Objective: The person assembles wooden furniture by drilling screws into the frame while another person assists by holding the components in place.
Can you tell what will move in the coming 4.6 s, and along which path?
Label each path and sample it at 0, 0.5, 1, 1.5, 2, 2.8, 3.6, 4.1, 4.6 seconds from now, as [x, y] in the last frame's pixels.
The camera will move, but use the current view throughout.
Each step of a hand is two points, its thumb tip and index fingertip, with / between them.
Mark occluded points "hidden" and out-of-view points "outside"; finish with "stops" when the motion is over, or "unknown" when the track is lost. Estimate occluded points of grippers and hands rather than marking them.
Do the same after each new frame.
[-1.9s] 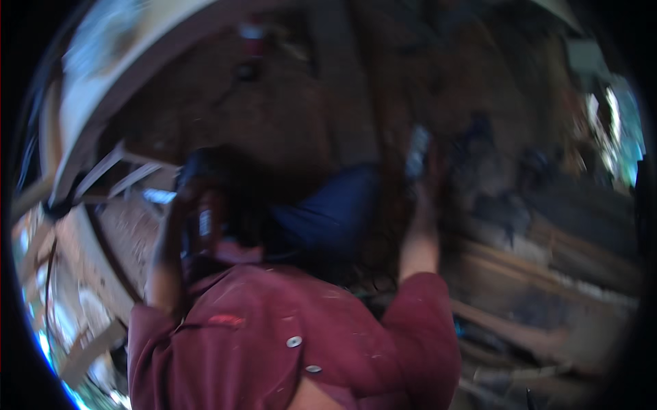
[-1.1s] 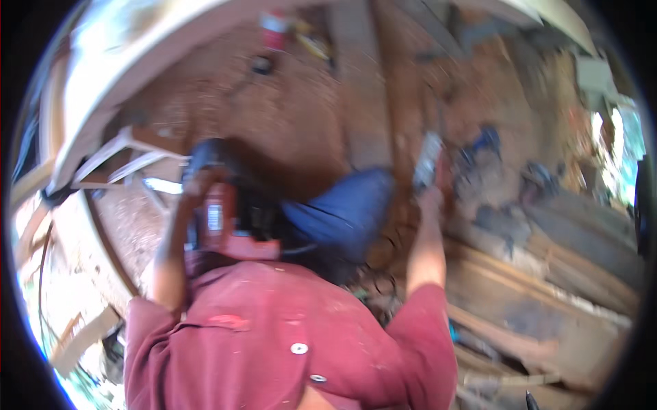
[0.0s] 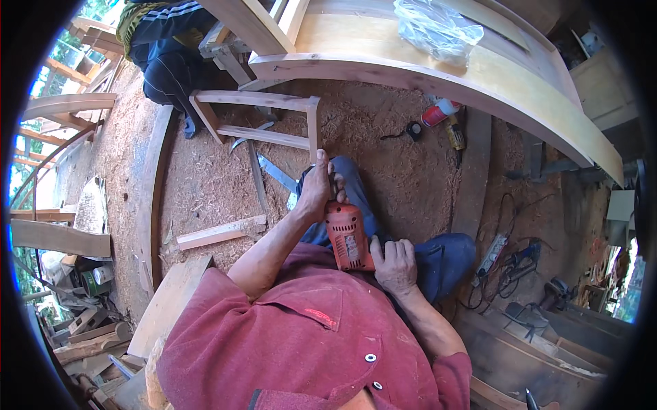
orange-red corded electric drill: [347, 234] [331, 231] [333, 235] [335, 236] [334, 237] [340, 238] [343, 236] [314, 222] [278, 186]
left hand: [320, 151]/[333, 174] [295, 156]/[314, 176] [301, 162]/[315, 176] [304, 163]/[315, 173] [307, 168]/[315, 179] [318, 184]/[325, 191] [333, 200]/[335, 201] [319, 159]/[325, 173] [275, 102]/[301, 93]
right hand: [382, 254]/[380, 240] [366, 247]/[360, 229] [366, 248]/[363, 234] [370, 250]/[361, 233] [366, 252]/[359, 234] [368, 253]/[370, 244] [380, 250]/[379, 242] [328, 252]/[310, 231] [282, 236]/[282, 214]

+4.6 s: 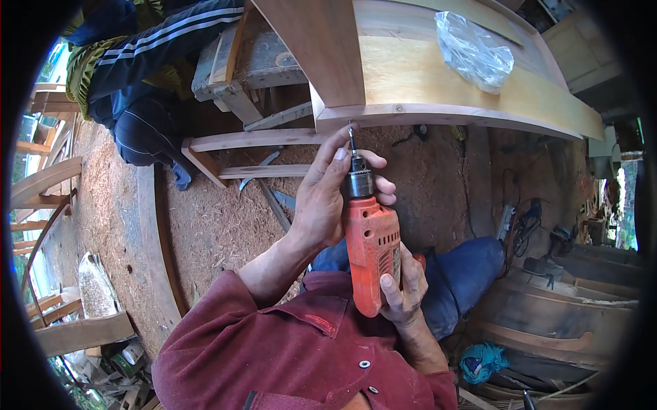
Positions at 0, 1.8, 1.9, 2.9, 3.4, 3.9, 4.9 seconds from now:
orange-red corded electric drill: [372, 246] [364, 247] [365, 249] [362, 228] [367, 223] [373, 227] [490, 237]
wooden leg frame with crossbars: [318, 41] outside [277, 1] [289, 22] [284, 15] [279, 11] outside
left hand: [339, 150]/[358, 131] [299, 47]/[310, 52] [273, 44]/[276, 54] [281, 45]/[291, 37] [274, 46]/[288, 38] [263, 55]/[290, 39] [293, 264]/[287, 181]
right hand: [372, 284]/[387, 273] [348, 296]/[401, 258] [349, 295]/[400, 258] [360, 264]/[361, 241] [370, 261]/[375, 234] [366, 265]/[369, 235] [517, 270]/[498, 232]

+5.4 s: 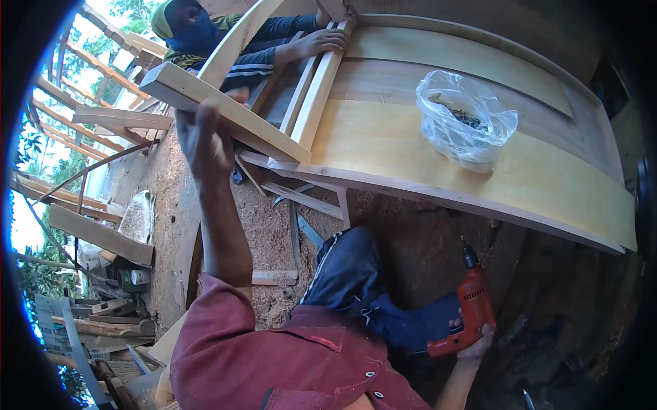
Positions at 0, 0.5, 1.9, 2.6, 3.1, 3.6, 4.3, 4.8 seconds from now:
orange-red corded electric drill: [473, 304] [476, 300] [464, 305] [458, 326] [458, 341] [474, 312] [479, 320] [483, 313]
wooden leg frame with crossbars: [267, 77] [269, 76] [262, 65] [262, 65] [256, 64] [274, 109] [276, 92] [286, 108]
left hand: [216, 103]/[201, 77] [248, 85]/[203, 73] [189, 115]/[143, 135] outside outside [383, 12]/[365, 6] [294, 172]/[292, 132] [315, 174]/[282, 145]
right hand: [492, 325]/[476, 304] [495, 320]/[477, 301] [481, 328]/[464, 306] [467, 346]/[458, 329] [470, 341]/[455, 330] [489, 328]/[472, 321] [491, 342]/[475, 328] [487, 328]/[470, 322]

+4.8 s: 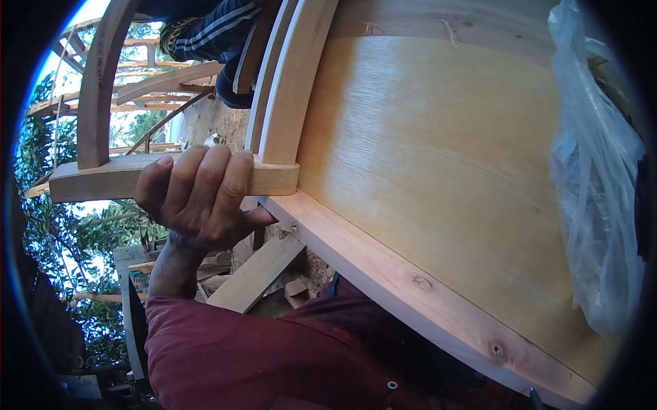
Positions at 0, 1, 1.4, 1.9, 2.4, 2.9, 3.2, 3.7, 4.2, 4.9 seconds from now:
orange-red corded electric drill: [522, 360] [536, 353] [521, 354] [495, 378] [439, 399] outside outside hidden hidden hidden
wooden leg frame with crossbars: [195, 123] [96, 181] [161, 94] outside stops
left hand: [286, 213]/[242, 156] [63, 170]/[49, 169] [51, 189]/[57, 146] [204, 138]/[219, 105] [484, 259]/[492, 243] [463, 252]/[479, 221] [435, 318]/[442, 267] [315, 328]/[318, 305] [394, 409]/[373, 352] unknown
right hand: [510, 385]/[507, 360] [537, 384]/[539, 349] [517, 395]/[526, 353] outside/[503, 378] outside/[461, 390] outside outside outside unknown

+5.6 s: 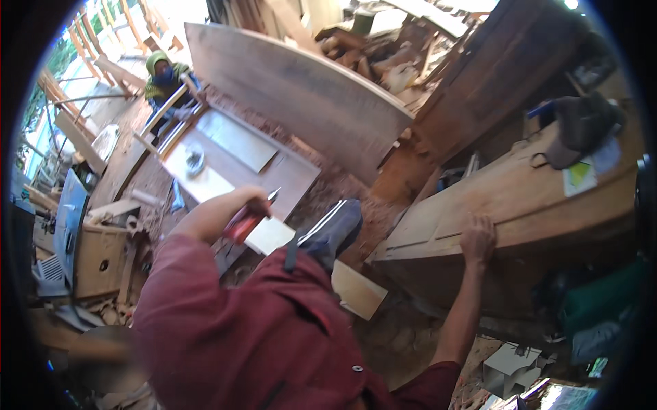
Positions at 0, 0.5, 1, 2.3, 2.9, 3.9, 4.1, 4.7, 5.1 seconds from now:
orange-red corded electric drill: [244, 220] [275, 207] [285, 182] [247, 142] [249, 150] [224, 145] [223, 144] stops
clear plastic bag of screws: [194, 162] [194, 162] [194, 162] [194, 162] [194, 162] [194, 162] [194, 162] [185, 173] [185, 180]
left hand: [270, 220]/[258, 217] [290, 214]/[276, 215] [301, 184]/[289, 186] [242, 136]/[241, 151] [241, 148]/[234, 164] [222, 143]/[215, 157] [220, 141]/[213, 157] [188, 175]/[186, 178] [190, 183]/[188, 184]
right hand: [470, 226]/[474, 218] [465, 257]/[469, 256] [447, 244]/[448, 246] [288, 116]/[284, 119] [246, 118]/[251, 124] [228, 145]/[230, 152] [228, 141]/[230, 149] [232, 119]/[232, 125] [231, 129]/[224, 133]

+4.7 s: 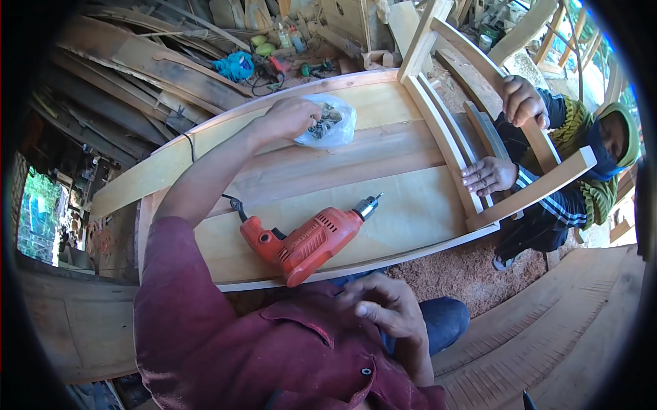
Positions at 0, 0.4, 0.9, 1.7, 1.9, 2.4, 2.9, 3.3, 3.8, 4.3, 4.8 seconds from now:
orange-red corded electric drill: [313, 242] [313, 242] [320, 231] [328, 237] [348, 234] [367, 222] [352, 235] stops
clear plastic bag of screws: [326, 121] [328, 123] [320, 121] [324, 126] [323, 125] [324, 128] [309, 132] [321, 142] [332, 175] stops
left hand: [315, 124]/[315, 120] [318, 132]/[317, 127] [301, 113]/[305, 107] [310, 126]/[311, 120] [306, 121]/[306, 116] [306, 123]/[306, 116] [293, 154]/[299, 124] [302, 152]/[293, 140] [309, 188]/[315, 166] [306, 202]/[302, 172] [305, 205]/[303, 173]
right hand: [356, 308]/[349, 297] [323, 285]/[331, 259] [270, 274]/[274, 232] [280, 283]/[272, 234] [303, 277]/[294, 225] [334, 268]/[311, 238] [317, 122]/[308, 118] [347, 152]/[347, 150] [345, 202]/[334, 177] [347, 177]/[353, 171] [354, 170]/[353, 163]

